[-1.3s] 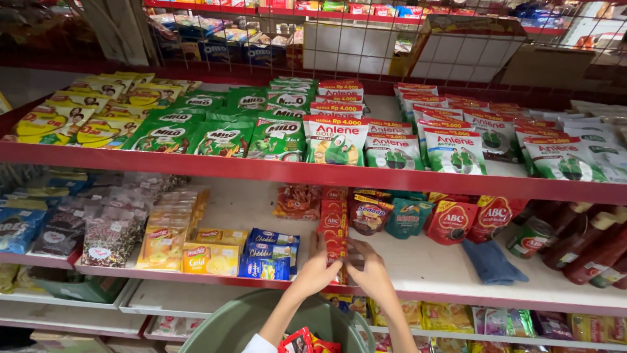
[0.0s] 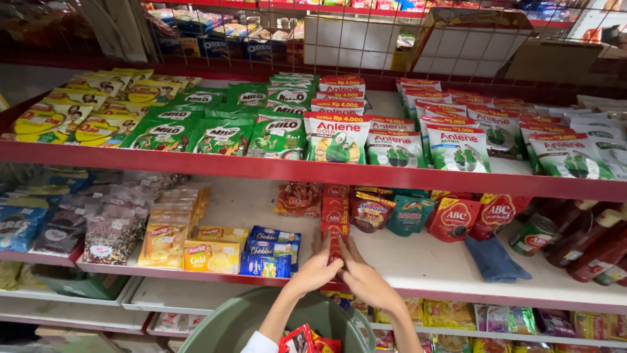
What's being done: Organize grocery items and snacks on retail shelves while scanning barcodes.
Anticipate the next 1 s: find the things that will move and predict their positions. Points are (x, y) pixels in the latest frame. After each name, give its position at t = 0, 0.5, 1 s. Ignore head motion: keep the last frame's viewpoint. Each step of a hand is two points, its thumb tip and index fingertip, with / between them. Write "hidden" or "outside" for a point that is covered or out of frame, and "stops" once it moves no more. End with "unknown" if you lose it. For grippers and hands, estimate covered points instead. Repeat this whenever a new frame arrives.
right hand: (343, 272)/(343, 237) (359, 264)/(354, 229) (354, 261)/(351, 232)

